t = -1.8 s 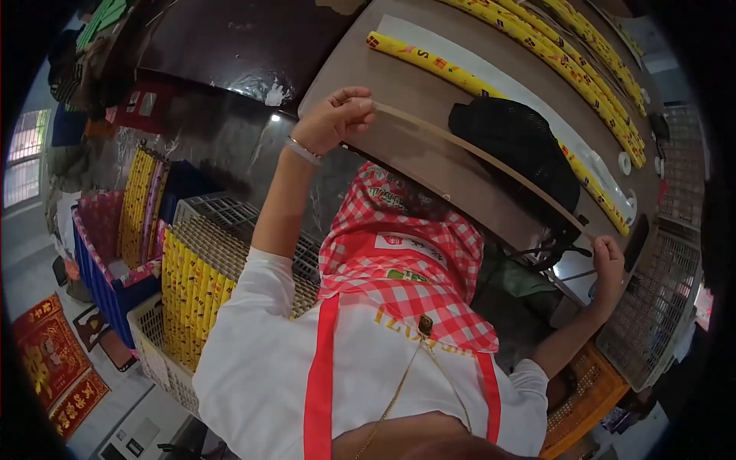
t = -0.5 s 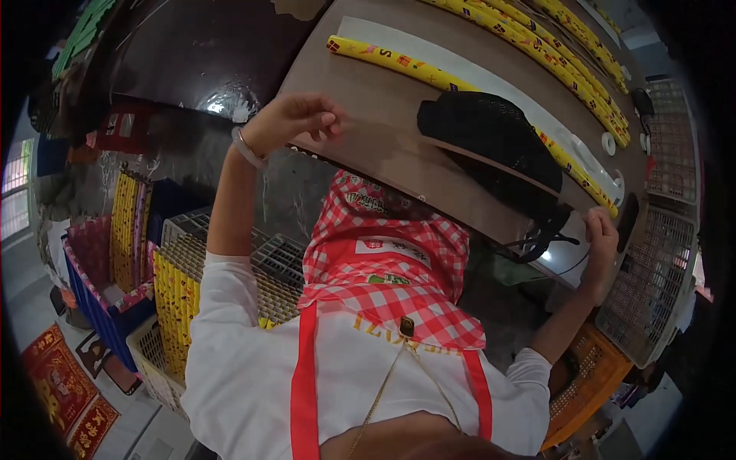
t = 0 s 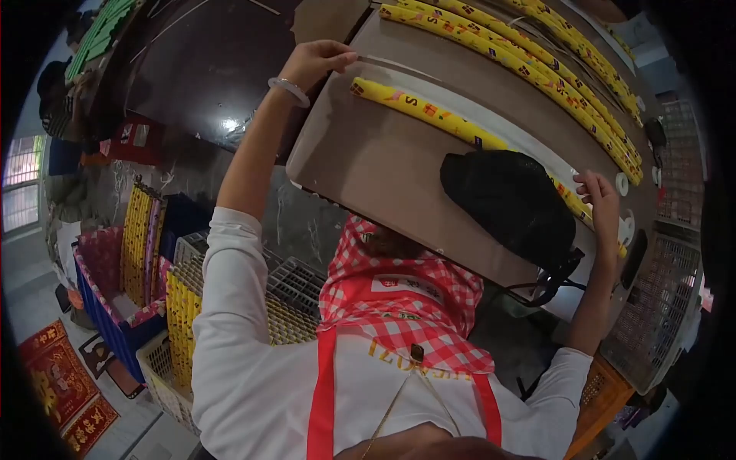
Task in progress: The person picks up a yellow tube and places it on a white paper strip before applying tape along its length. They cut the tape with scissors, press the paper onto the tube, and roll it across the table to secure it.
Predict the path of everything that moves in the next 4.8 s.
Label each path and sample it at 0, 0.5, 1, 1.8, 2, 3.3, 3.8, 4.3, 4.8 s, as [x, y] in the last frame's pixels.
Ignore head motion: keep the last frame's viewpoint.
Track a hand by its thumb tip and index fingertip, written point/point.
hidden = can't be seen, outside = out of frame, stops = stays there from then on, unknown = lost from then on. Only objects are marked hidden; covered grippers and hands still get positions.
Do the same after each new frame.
long brown cardboard strip: [488, 110] [472, 107] [472, 105] [473, 105] [474, 106] [473, 107] [482, 112] [487, 115] [486, 117]
left hand: [354, 56]/[352, 55] [359, 63]/[349, 54] [361, 62]/[348, 54] [365, 64]/[351, 57] stops
right hand: [591, 172]/[579, 178] [573, 173]/[567, 179] [574, 168]/[567, 176] [578, 167]/[570, 175] [577, 168]/[570, 177] [573, 165]/[568, 175] [568, 165]/[570, 175] stops

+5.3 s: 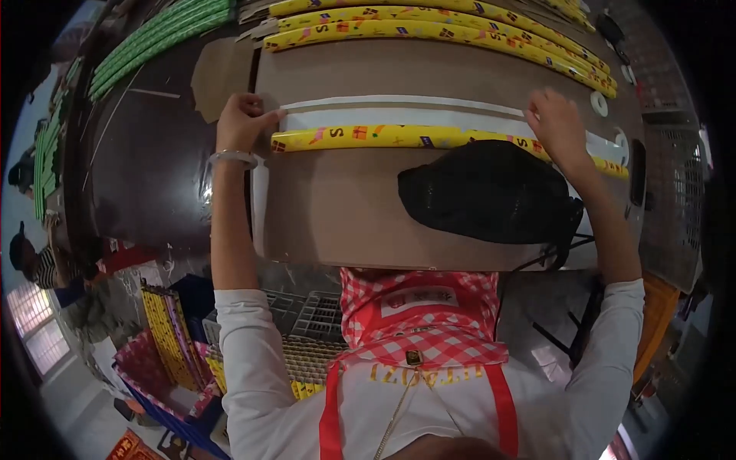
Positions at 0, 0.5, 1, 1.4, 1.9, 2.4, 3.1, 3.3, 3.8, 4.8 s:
long brown cardboard strip: [414, 106] [295, 110] [382, 104] [451, 109] [456, 110] [451, 106] [458, 114] [490, 118] [471, 112] [475, 110]
left hand: [282, 113]/[258, 101] [282, 114]/[258, 102] [283, 114]/[258, 102] [282, 111]/[258, 100] [278, 110]/[260, 101] [384, 161]/[380, 148] [518, 121]/[510, 112] [536, 125]/[533, 122] [527, 124]/[523, 123] [524, 127]/[524, 127]
right hand: [529, 111]/[536, 106] [334, 102]/[308, 105] [430, 99]/[402, 107] [524, 121]/[499, 123] [547, 129]/[520, 123] [533, 128]/[513, 113] [612, 172]/[608, 168] [614, 155]/[613, 148] [579, 126]/[579, 116] [613, 136]/[612, 132]

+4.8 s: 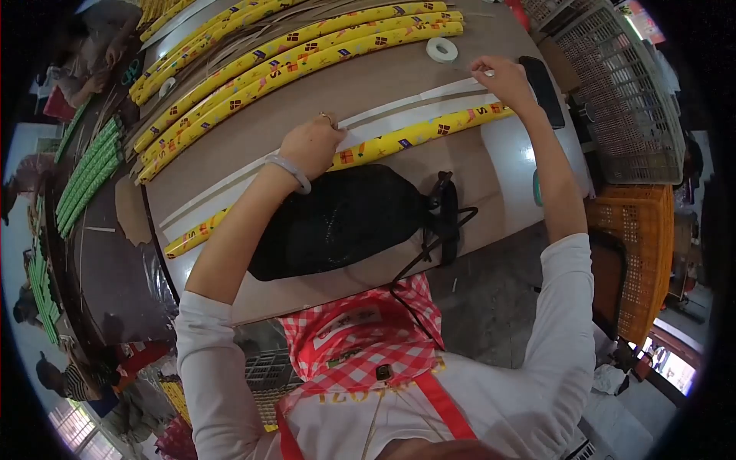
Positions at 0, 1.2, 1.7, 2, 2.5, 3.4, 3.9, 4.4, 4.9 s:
long brown cardboard strip: [276, 159] [272, 162] [273, 163] [271, 165] [270, 166] [265, 170] [268, 164] [275, 164] [290, 151]
left hand: [335, 140]/[341, 138] [329, 145]/[339, 139] [329, 146]/[336, 141] [329, 146]/[335, 140] [330, 149]/[336, 139] [330, 143]/[327, 144] [331, 143]/[331, 137] [329, 143]/[329, 127] [351, 134]/[350, 130]
right hand: [474, 73]/[474, 69] [421, 105]/[417, 104] [422, 98]/[427, 97] [423, 104]/[433, 102] [420, 101]/[431, 101] [409, 106]/[408, 99] [393, 114]/[395, 105] [475, 122]/[475, 111] [459, 138]/[451, 115]

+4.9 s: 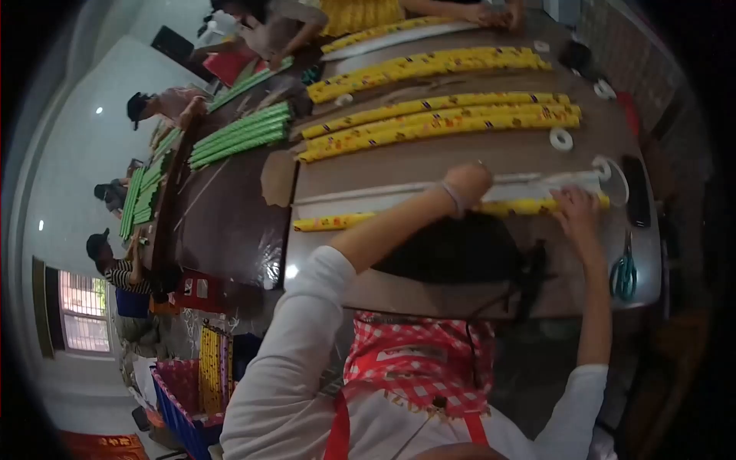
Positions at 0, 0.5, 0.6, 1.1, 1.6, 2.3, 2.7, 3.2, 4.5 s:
long brown cardboard strip: [431, 187] [401, 192] [408, 191] [427, 189] [439, 189] stops
left hand: [480, 191]/[480, 188] [490, 185]/[495, 181] [497, 186]/[503, 182] [495, 189]/[495, 187] [505, 188]/[495, 186] [501, 187]/[496, 187] [502, 187]/[496, 184] [503, 189]/[497, 188] [495, 190]/[498, 190]
right hand: [558, 215]/[555, 194] [546, 213]/[543, 196] [545, 214]/[543, 197] [542, 172]/[550, 174] [576, 156]/[576, 161] [600, 154]/[601, 163] [612, 150]/[615, 160] [620, 147]/[615, 153] [533, 176]/[542, 173]

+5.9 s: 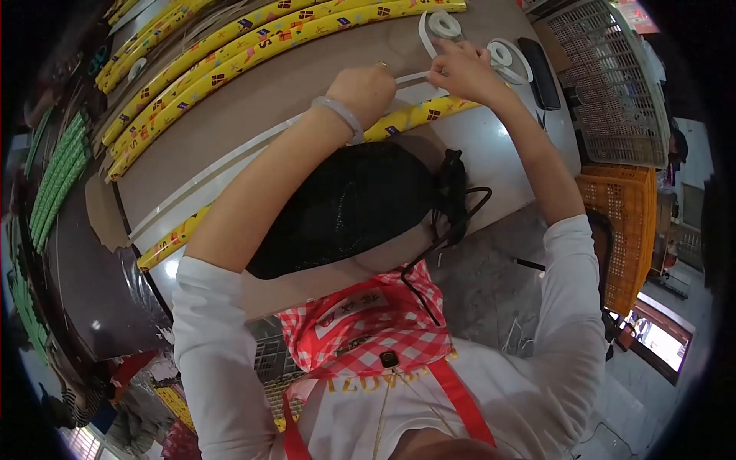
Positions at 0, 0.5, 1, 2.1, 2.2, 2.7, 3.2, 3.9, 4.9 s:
long brown cardboard strip: [297, 123] [264, 141] [244, 157] [282, 137] [284, 134] [292, 131] [294, 130] [304, 124] [265, 146]
left hand: [376, 94]/[375, 93] [385, 96]/[402, 86] [388, 87]/[394, 87] [422, 98]/[426, 95] [424, 98]/[430, 94] [416, 96]/[427, 92] [416, 96]/[422, 95] [421, 98]/[429, 92] [351, 99]/[356, 93]
right hand: [433, 79]/[441, 77] [438, 77]/[447, 74] [446, 78]/[452, 77] [440, 65]/[453, 66] [452, 60]/[465, 62] [523, 54]/[522, 61] [535, 75]/[539, 67] [497, 81]/[493, 75] [433, 82]/[419, 73]

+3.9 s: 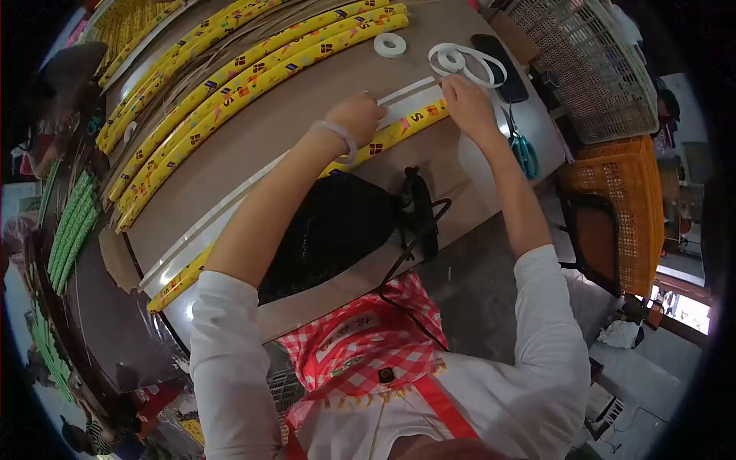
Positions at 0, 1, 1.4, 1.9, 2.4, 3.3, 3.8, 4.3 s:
long brown cardboard strip: [274, 168] [248, 191] [250, 191] [254, 190] [256, 189] stops
left hand: [374, 124]/[383, 115] [306, 140]/[311, 133] [307, 142]/[311, 139] stops
right hand: [447, 88]/[445, 83] [382, 105]/[368, 100] [399, 96]/[370, 105] [398, 102]/[385, 99] [388, 104]/[381, 100] [406, 98]/[389, 97] [391, 95]/[376, 87] [389, 101]/[366, 84]

